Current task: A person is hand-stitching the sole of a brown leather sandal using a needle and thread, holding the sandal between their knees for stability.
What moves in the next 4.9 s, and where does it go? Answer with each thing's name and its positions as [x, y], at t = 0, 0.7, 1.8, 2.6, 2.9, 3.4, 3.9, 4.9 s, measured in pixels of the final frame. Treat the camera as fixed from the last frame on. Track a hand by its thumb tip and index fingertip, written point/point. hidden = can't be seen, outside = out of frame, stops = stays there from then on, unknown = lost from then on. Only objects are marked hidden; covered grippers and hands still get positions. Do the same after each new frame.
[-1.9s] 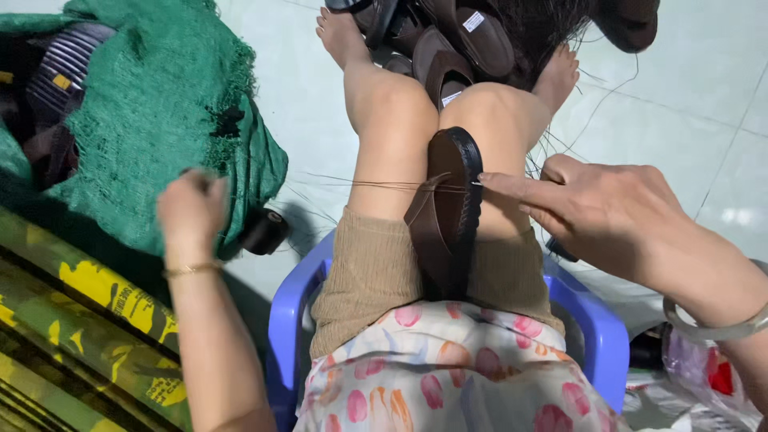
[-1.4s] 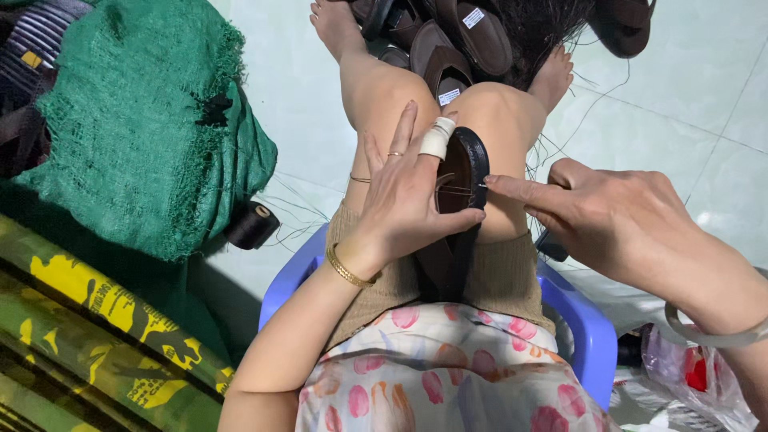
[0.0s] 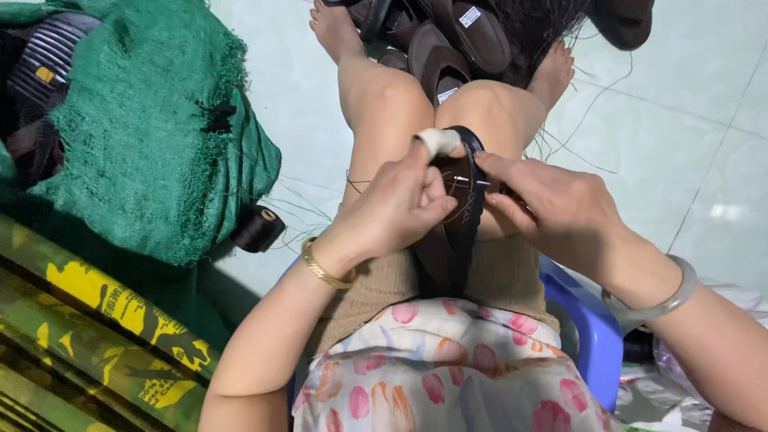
brown leather sandal with black sole: [457, 210] [450, 208] [450, 208] [450, 208] [459, 225] [463, 225] [455, 206] [455, 202]
wooden-handled stitching awl: [510, 190] [577, 254] [647, 149] [654, 98] [483, 151] [520, 181] [546, 214] [526, 198]
brown stitching thread: [450, 198] [498, 194] [493, 186] [493, 116] [381, 181] [390, 204] [352, 204] [352, 204]
left hand: [452, 207]/[459, 158] [415, 163]/[406, 174] [434, 184]/[458, 193] [406, 168]/[409, 156] [85, 196]/[90, 200] [313, 232]/[307, 228] [480, 226]/[454, 130] [484, 214]/[460, 124]
right hand: [496, 199]/[480, 168] [569, 277]/[528, 251] [622, 159]/[622, 135] [607, 80]/[582, 95] [462, 169]/[455, 139] [488, 189]/[485, 155] [529, 235]/[494, 201] [513, 216]/[502, 197]

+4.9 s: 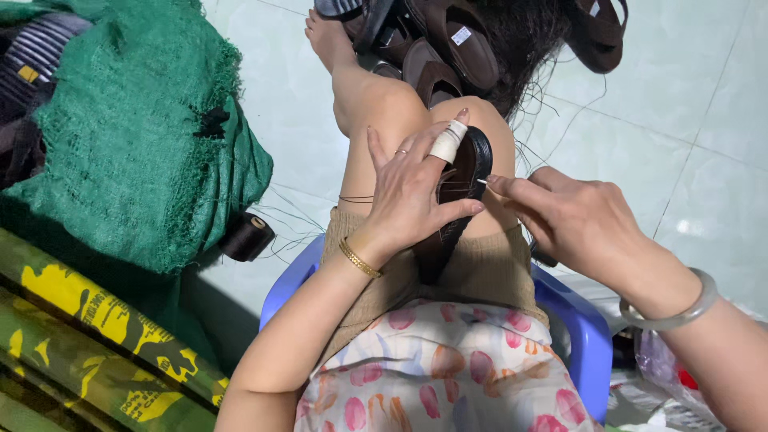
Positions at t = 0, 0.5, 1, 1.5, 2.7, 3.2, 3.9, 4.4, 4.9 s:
wooden-handled stitching awl: [526, 192] [510, 192] [511, 194] [510, 195] [657, 196] [536, 196] [507, 195] [510, 195] [503, 195]
brown stitching thread: [356, 198] [443, 208] [454, 189] [453, 181] [515, 182] [443, 189] [356, 183] [437, 206] [369, 160]
left hand: [485, 209]/[464, 121] [450, 193]/[439, 200] [441, 175]/[433, 161] [457, 215]/[443, 204] [465, 195]/[484, 152] [420, 177]/[406, 119] [471, 215]/[451, 136] [424, 227]/[438, 216] [446, 185]/[442, 197]
right hand: [513, 209]/[502, 191] [495, 209]/[511, 200] [494, 200]/[489, 166] [498, 206]/[490, 164] [653, 220]/[590, 171] [528, 207]/[489, 193] [499, 206]/[492, 201] [502, 209]/[497, 191] [497, 202]/[486, 163]

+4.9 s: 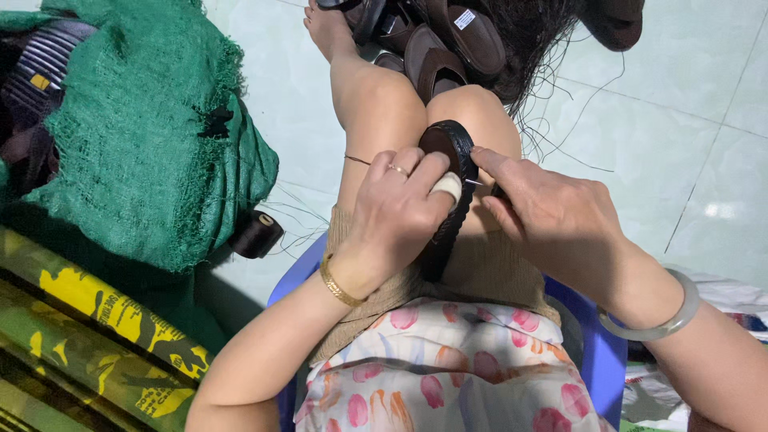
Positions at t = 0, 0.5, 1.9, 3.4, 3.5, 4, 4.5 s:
wooden-handled stitching awl: [500, 192] [505, 192] [531, 216] [502, 190] [502, 191] [558, 190] [577, 261]
brown stitching thread: [359, 161] [433, 206] [428, 215] [437, 197] [438, 199] [485, 183] [497, 205]
left hand: [438, 184]/[434, 197] [429, 167]/[433, 158] [407, 145]/[404, 150] [431, 178]/[441, 155] [437, 183]/[437, 156] [453, 211]/[461, 166] [389, 154]/[387, 153]
right hand: [494, 200]/[481, 159] [490, 202]/[478, 162] [372, 350]/[350, 290] [489, 202]/[479, 165] [488, 201]/[478, 164] [568, 229]/[493, 173] [561, 282]/[526, 255]

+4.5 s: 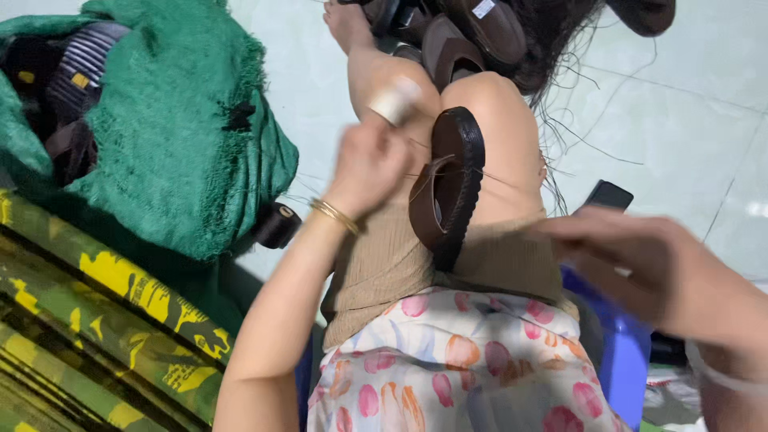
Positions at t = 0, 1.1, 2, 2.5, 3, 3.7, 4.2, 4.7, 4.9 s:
brown leather sandal with black sole: [449, 188] [449, 188] [449, 188] [449, 188] [457, 179] [437, 170] [454, 183] [455, 183] [443, 191]
wooden-handled stitching awl: [582, 244] outside [564, 147] [532, 163] [530, 161] [509, 165] [536, 166] [651, 190] [580, 236]
brown stitching thread: [504, 192] [504, 172] [468, 97] [391, 164] [352, 162] [371, 160] [450, 174] [509, 160] [495, 192]
left hand: [397, 144]/[394, 143] [406, 214]/[404, 232] [374, 176]/[382, 169] [376, 162]/[360, 134] [482, 183]/[456, 99] [437, 211]/[427, 213] [448, 188]/[445, 131] [451, 161]/[480, 130] [413, 144]/[421, 137]
right hand: [566, 266]/[531, 239] [705, 115]/[708, 79] [557, 168]/[538, 136] [543, 179]/[485, 161] [544, 183]/[494, 158] [500, 185]/[513, 174] [517, 185]/[482, 158] [653, 233]/[579, 181] [575, 253]/[535, 214]

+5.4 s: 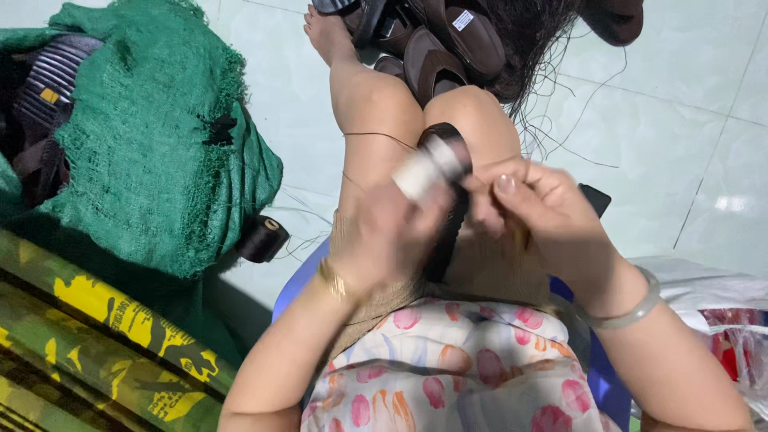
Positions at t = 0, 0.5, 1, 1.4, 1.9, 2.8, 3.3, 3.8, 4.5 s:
wooden-handled stitching awl: [517, 228] [541, 196] [567, 161] [613, 163] [468, 142] [534, 209] [543, 199] [507, 194] [501, 207]
brown stitching thread: [466, 185] [499, 186] [510, 169] [500, 161] [366, 185] [351, 200] [351, 200] [351, 200] [430, 225]
left hand: [444, 200]/[436, 171] [404, 230]/[404, 231] outside [476, 116]/[474, 129] [65, 238]/[72, 249] [471, 227]/[441, 148] [482, 219]/[454, 139] [481, 215]/[449, 142] [444, 205]/[443, 177]
right hand: [492, 195]/[474, 199] [734, 100]/[737, 65] [539, 173]/[528, 192] [613, 114]/[596, 147] [464, 160]/[450, 133] [529, 230]/[485, 195] [541, 227]/[500, 196] [503, 212]/[512, 209] [489, 219]/[475, 183]

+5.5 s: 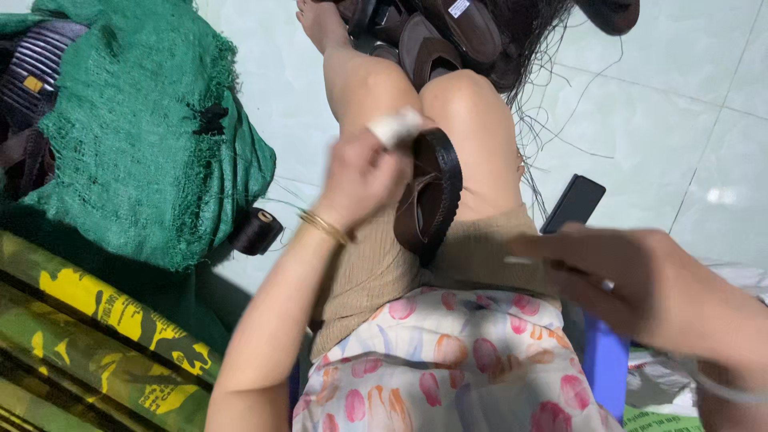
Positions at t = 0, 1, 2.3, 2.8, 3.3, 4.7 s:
brown leather sandal with black sole: [430, 196] [430, 196] [430, 196] [441, 180] [439, 183] [445, 194]
wooden-handled stitching awl: [576, 271] [746, 107] [519, 173] [522, 172] [492, 164] [626, 171]
brown stitching thread: [480, 210] [488, 182] [369, 192] [337, 189] [337, 189] [493, 166]
left hand: [389, 150]/[413, 134] [396, 215]/[409, 224] [213, 179]/[203, 191] [464, 192]/[444, 123] [464, 189]/[445, 119] [449, 185]/[466, 153]
right hand: [555, 274]/[524, 249] [689, 123]/[685, 101] [504, 201]/[470, 174] [548, 195]/[479, 168] [493, 180]/[485, 172] [626, 180]/[538, 165]

